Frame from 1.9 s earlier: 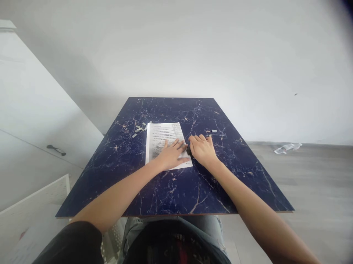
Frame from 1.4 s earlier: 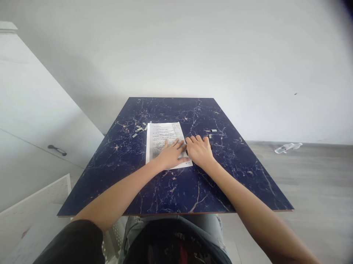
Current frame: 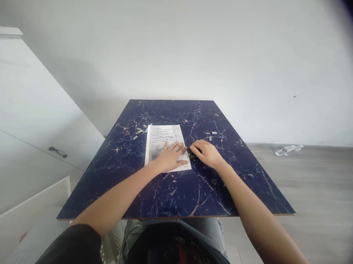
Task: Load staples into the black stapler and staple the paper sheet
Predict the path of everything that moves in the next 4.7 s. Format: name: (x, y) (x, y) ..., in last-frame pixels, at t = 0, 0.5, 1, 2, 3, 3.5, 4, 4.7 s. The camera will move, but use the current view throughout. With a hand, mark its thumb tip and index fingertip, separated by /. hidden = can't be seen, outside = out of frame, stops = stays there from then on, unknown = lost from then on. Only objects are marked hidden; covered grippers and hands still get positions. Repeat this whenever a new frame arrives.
black stapler: (192, 152) (194, 152) (204, 143) (183, 136) (178, 142) stops
printed paper sheet: (167, 147) (165, 149) (177, 165) (224, 188) (223, 190) (223, 190) (229, 187) (231, 166)
left hand: (189, 162)/(189, 147) (184, 159)/(187, 147) (183, 167)/(187, 154) (236, 203)/(234, 181) (167, 143)/(168, 138) (173, 142)/(173, 138) stops
right hand: (191, 147)/(193, 152) (191, 156)/(191, 150) (203, 143)/(204, 140) (180, 138)/(183, 136) (178, 145)/(180, 134) (189, 143)/(190, 139) (207, 159)/(208, 154) (215, 154)/(215, 143)

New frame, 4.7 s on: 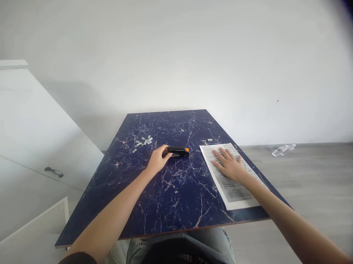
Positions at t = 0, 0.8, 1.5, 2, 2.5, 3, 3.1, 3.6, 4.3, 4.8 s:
black stapler: (178, 152) (177, 152) (178, 153) (178, 152) (177, 153) (177, 152) (177, 152) (176, 152) (170, 152) (171, 151)
left hand: (171, 153)/(171, 149) (171, 153)/(171, 149) (170, 159)/(170, 153) (169, 159)/(169, 151) (169, 158)/(168, 150) (167, 158)/(167, 152) (165, 158)/(166, 152) (167, 156)/(167, 154) (165, 149)/(166, 149) (162, 147)/(164, 149)
right hand: (214, 161)/(213, 150) (211, 155)/(211, 150) (187, 146)/(185, 148) (186, 146)/(185, 149) (186, 147)/(185, 149) (186, 147)/(185, 150) (186, 146)/(185, 150) (180, 156)/(179, 149) (181, 155)/(172, 154) (183, 154)/(174, 153)

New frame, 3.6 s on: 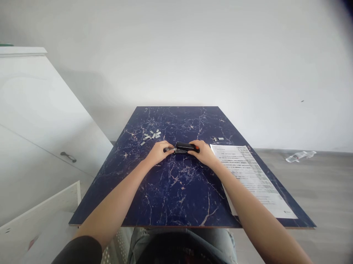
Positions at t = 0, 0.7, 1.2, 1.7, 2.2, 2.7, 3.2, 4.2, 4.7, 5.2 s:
short staple strip: hidden hidden hidden hidden (173, 141) (181, 151) (202, 130) (221, 139) hidden hidden
left hand: (175, 151)/(175, 149) (173, 144)/(174, 144) (170, 141)/(172, 144) (163, 137)/(164, 138) (173, 143)/(174, 141) (183, 152)/(181, 151) (170, 141)/(171, 145) (164, 146)/(164, 151) (165, 147)/(164, 151) (165, 152)/(166, 152)
right hand: (189, 152)/(188, 145) (190, 151)/(182, 149) (192, 150)/(183, 148) (190, 149)/(191, 144) (187, 152)/(187, 143) (186, 153)/(182, 153) (206, 133)/(205, 131) (223, 141)/(225, 137) (194, 145)/(195, 145) (194, 152)/(194, 148)

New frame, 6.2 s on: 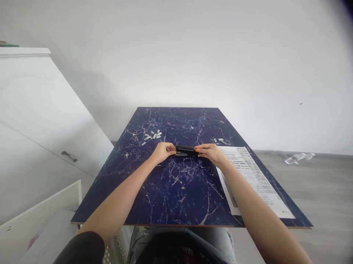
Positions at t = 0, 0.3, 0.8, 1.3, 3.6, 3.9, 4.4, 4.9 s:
black stapler: (187, 151) (186, 151) (182, 153) (138, 169) (138, 170) (137, 170) (182, 149) (185, 150)
left hand: (176, 153)/(176, 152) (176, 151)/(176, 151) (220, 232)/(208, 224) (211, 240)/(204, 233) (214, 230)/(205, 224) (213, 230)/(204, 225) (216, 229)/(206, 224) (215, 228)/(205, 222)
right hand: (196, 150)/(195, 148) (194, 149)/(192, 148) (187, 158)/(187, 153) (149, 179)/(152, 171) (145, 182)/(146, 167) (147, 176)/(147, 169) (185, 154)/(185, 149) (200, 149)/(195, 146)

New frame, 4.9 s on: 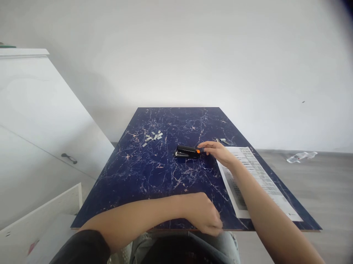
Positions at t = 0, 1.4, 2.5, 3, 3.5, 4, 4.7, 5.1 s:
silver staple strip: (145, 144) (145, 144) hidden (144, 136) hidden hidden hidden (174, 149)
left hand: (220, 232)/(209, 225) (221, 233)/(209, 225) (147, 148)/(148, 144) (147, 145)/(147, 142) (172, 148)/(173, 147) (175, 153)/(175, 152) (164, 143)/(167, 139) (174, 146)/(175, 150)
right hand: (202, 150)/(197, 147) (198, 151)/(193, 148) (195, 146)/(193, 147) (194, 148)/(193, 148) (191, 155)/(191, 150) stops

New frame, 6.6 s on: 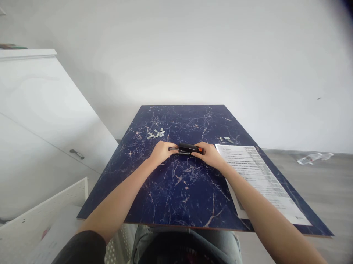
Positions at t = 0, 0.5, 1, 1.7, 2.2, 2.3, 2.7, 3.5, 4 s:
black stapler: (191, 149) (191, 150) (190, 149) (191, 149) (191, 150) (191, 149) (189, 149) (229, 157) (264, 164)
left hand: (177, 151)/(179, 149) (177, 153)/(179, 149) (168, 150)/(171, 148) (179, 151)/(179, 148) (180, 151)/(180, 148) (179, 151)/(179, 147) (177, 145)/(178, 143) (218, 197)/(231, 190) (218, 199)/(233, 194)

